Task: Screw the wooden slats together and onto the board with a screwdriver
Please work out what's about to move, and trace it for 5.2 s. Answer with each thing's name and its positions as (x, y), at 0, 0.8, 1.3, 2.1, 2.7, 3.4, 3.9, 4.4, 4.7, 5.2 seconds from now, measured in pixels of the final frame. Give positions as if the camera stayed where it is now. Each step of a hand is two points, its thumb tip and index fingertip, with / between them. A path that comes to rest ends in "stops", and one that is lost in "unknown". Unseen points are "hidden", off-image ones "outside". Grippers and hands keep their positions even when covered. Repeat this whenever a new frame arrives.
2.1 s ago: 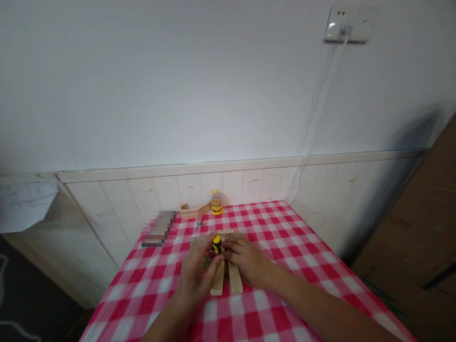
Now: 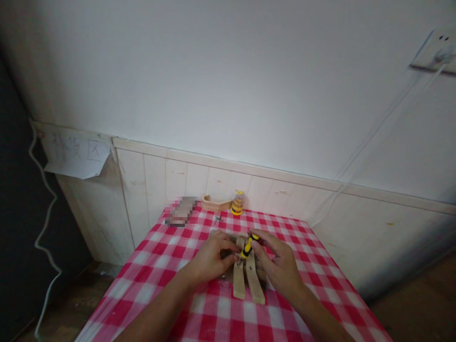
right hand: (254, 241)/(248, 231) (254, 249)/(252, 234) (255, 253)/(254, 235) stops

